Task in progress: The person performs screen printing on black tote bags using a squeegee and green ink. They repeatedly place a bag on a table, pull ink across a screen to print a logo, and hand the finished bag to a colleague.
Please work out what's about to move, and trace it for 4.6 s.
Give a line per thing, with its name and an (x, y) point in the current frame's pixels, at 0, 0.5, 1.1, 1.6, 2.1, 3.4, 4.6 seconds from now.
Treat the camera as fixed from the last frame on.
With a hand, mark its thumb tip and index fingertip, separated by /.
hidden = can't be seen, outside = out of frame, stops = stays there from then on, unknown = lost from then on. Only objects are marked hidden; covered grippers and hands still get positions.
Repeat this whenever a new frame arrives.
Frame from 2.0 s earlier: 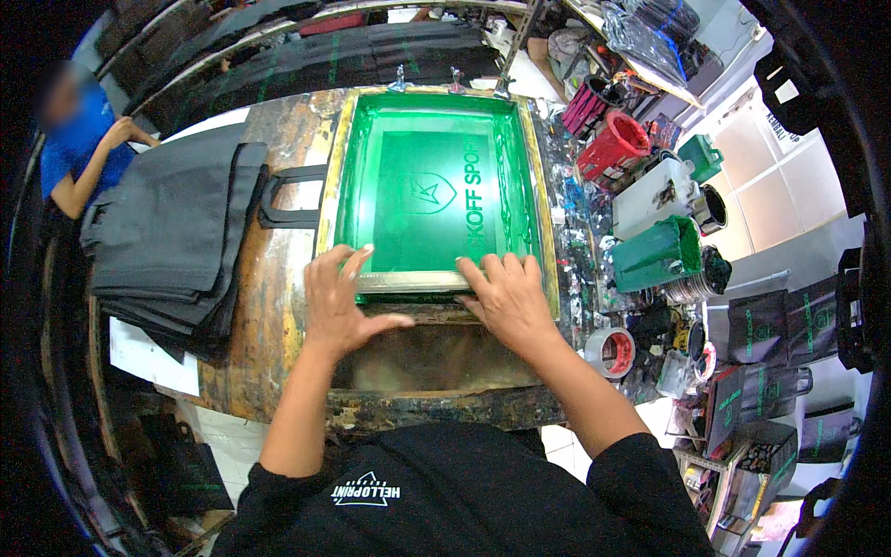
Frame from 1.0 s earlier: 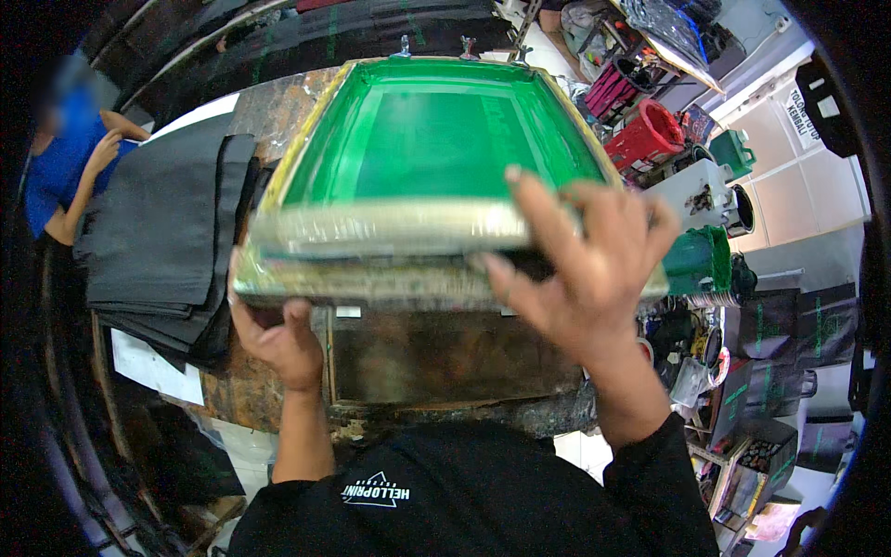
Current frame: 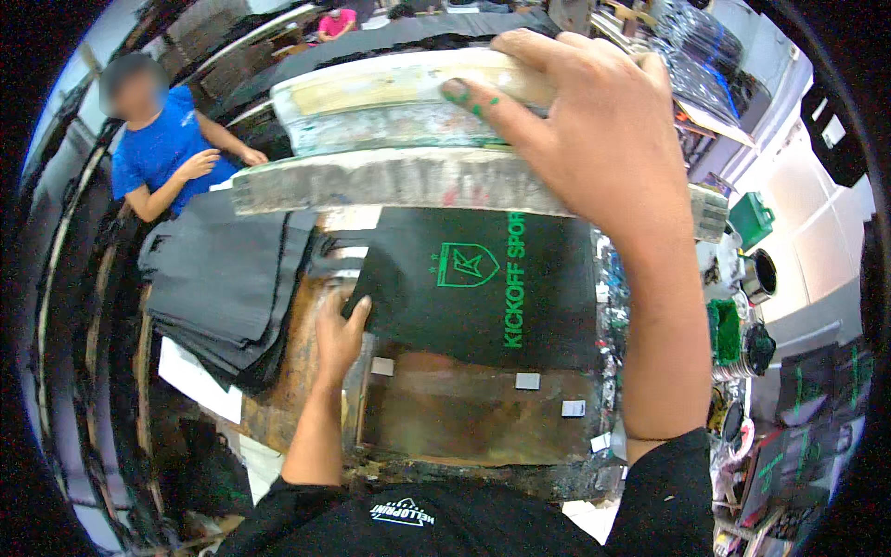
wooden printing screen with green ink: (466, 178) (426, 180) (449, 169) (440, 165) (437, 162) (460, 152) (479, 269)
wooden squeegee: (439, 97) (424, 106) (442, 102) (443, 99) (427, 98) (437, 104) (469, 351)
black tote bag: (473, 285) (320, 267) (159, 135) (159, 135) (159, 135) hidden hidden
black tote bag: (223, 265) (223, 265) (223, 265) (223, 265) (215, 252) (478, 276) (342, 256)
left hand: (364, 302)/(351, 290) (202, 240)/(197, 223) (209, 297)/(175, 280) (269, 322)/(239, 296) (245, 301)/(247, 288) (558, 418)/(555, 345) (400, 393)/(352, 346)
right hand: (468, 95)/(515, 47) (497, 101)/(530, 60) (531, 100)/(555, 60) (523, 93)/(548, 57) (503, 96)/(538, 61) (463, 66)/(542, 85) (520, 374)/(512, 336)

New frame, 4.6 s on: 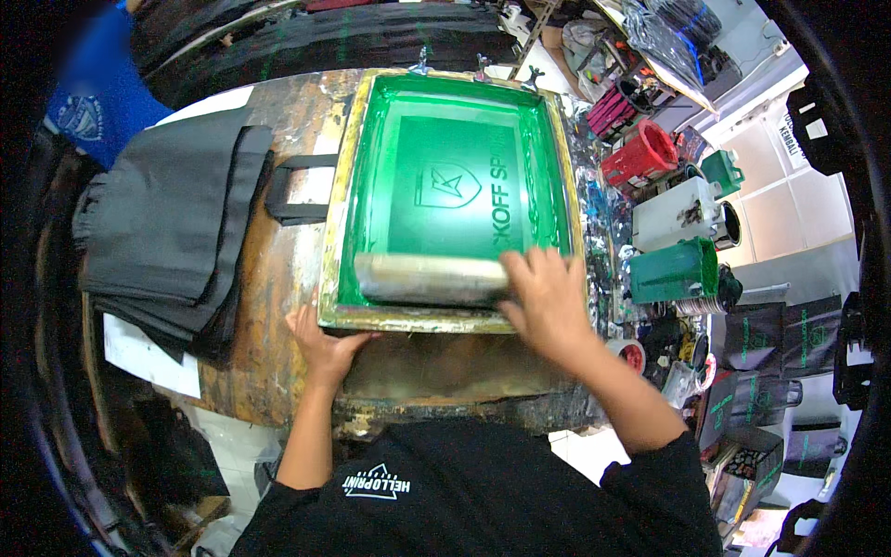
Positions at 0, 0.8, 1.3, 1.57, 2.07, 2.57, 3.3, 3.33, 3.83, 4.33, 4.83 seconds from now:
wooden printing screen with green ink: (452, 192) (449, 204) (458, 195) (458, 195) (458, 195) (458, 195) (458, 195) (458, 195) (464, 199) (474, 123) (481, 77)
wooden squeegee: (457, 278) (451, 99) (448, 82) (448, 85) (452, 120) (446, 213) (448, 308) (450, 308) (461, 308) (510, 71) (534, 12)
black tote bag: (299, 191) (299, 191) (299, 191) (299, 191) (299, 191) (299, 191) (299, 191) (299, 191) (299, 191) (299, 191) (451, 199)
left hand: (374, 334)/(316, 287) (369, 352)/(315, 315) (375, 221)/(329, 157) (437, 84)/(399, 69) (436, 117)/(392, 106) (431, 221)/(383, 211) (391, 337)/(343, 288) (378, 335)/(329, 289) (344, 332)/(300, 302) (305, 196)/(231, 160) (350, 267)/(301, 234)
right hand: (510, 301)/(505, 260) (486, 121)/(483, 89) (487, 98)/(481, 69) (478, 108)/(479, 72) (480, 135)/(488, 105) (493, 229)/(493, 202) (493, 330)/(485, 299) (493, 332)/(484, 303) (508, 332)/(500, 291) (559, 69)/(605, 55) outside/(614, 25)

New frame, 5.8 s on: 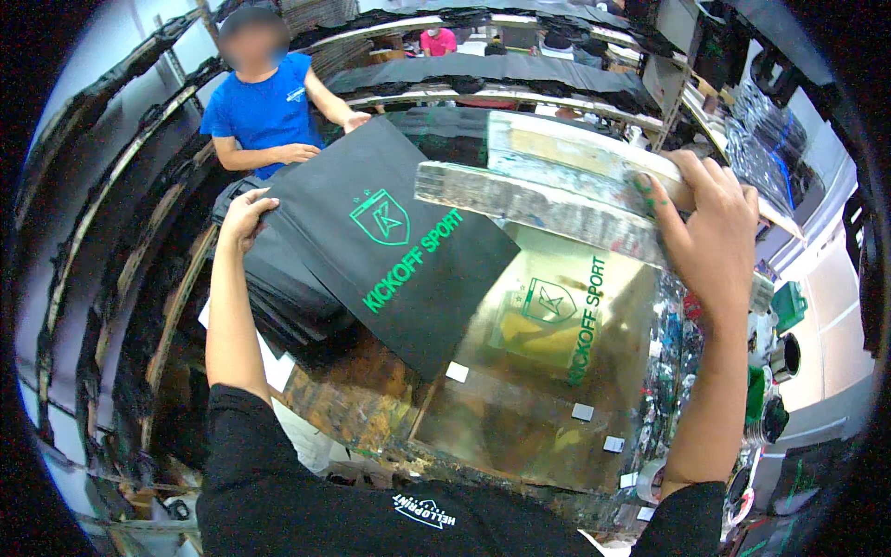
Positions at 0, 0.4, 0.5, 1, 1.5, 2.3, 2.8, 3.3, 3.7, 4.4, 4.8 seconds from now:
wooden printing screen with green ink: (571, 209) (583, 209) (582, 208) (567, 204) (568, 209) (593, 209) (587, 198) (564, 271) (553, 302) (555, 309) (551, 312)
wooden squeegee: (592, 156) (601, 161) (598, 160) (596, 154) (599, 163) (614, 183) (589, 189) (565, 301) (547, 349) (556, 286) (565, 219)
black tote bag: (390, 237) (361, 233) (361, 233) (361, 233) (361, 233) hidden hidden hidden hidden hidden hidden
black tote bag: (309, 234) (309, 234) (309, 234) (309, 234) (339, 233) (544, 302) (549, 312) (436, 263) stops
left hand: (276, 204)/(273, 191) (264, 236)/(233, 232) (289, 256)/(263, 239) (329, 303)/(315, 285) (380, 294)/(370, 296) (562, 430)/(572, 366) (572, 446)/(580, 382) (463, 338)/(437, 286) (464, 397)/(430, 343) (455, 408)/(421, 352) (453, 412)/(417, 357)
right hand: (648, 184)/(678, 163) (661, 182)/(684, 160) (662, 182)/(684, 159) (655, 180)/(677, 159) (643, 186)/(671, 166) (644, 167)/(670, 182) (628, 148)/(668, 182) (604, 333)/(625, 292) (589, 386)/(599, 344) (596, 312)/(594, 286) (597, 242)/(600, 211)

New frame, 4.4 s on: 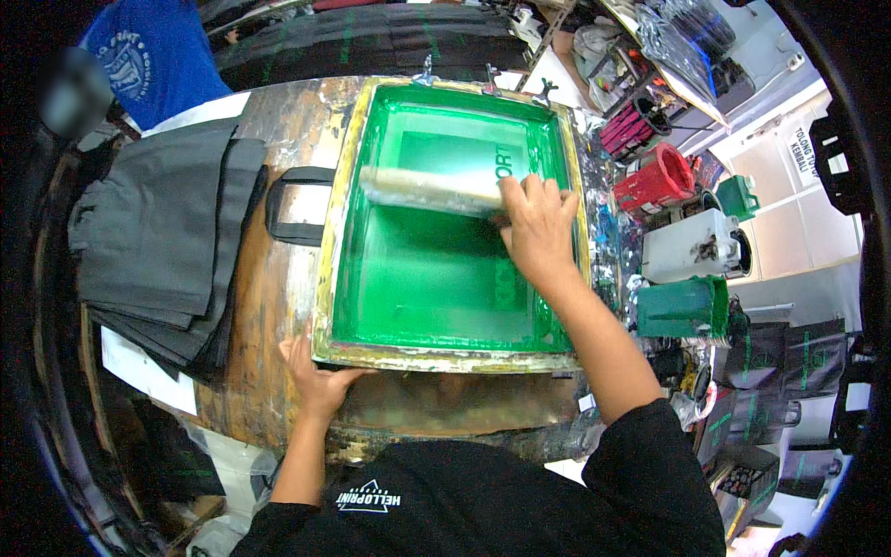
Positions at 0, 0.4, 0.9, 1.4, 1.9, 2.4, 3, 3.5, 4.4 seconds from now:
wooden squeegee: (452, 195) (452, 108) (465, 198) (461, 311) (462, 157) (453, 89) (467, 105) (458, 198) (445, 333)
left hand: (371, 369)/(310, 317) (370, 374)/(309, 325) (370, 361)/(310, 310) (362, 356)/(315, 313) (370, 373)/(314, 327) (361, 347)/(301, 275) (459, 102)/(424, 86) (443, 201)/(400, 188) (387, 365)/(337, 311)
right hand: (511, 218)/(504, 189) (497, 130)/(497, 93) (521, 228)/(525, 177) (531, 315)/(519, 301) (506, 169)/(506, 144) (504, 109)/(500, 76) (511, 124)/(506, 97) (514, 204)/(504, 185) (505, 343)/(496, 315)

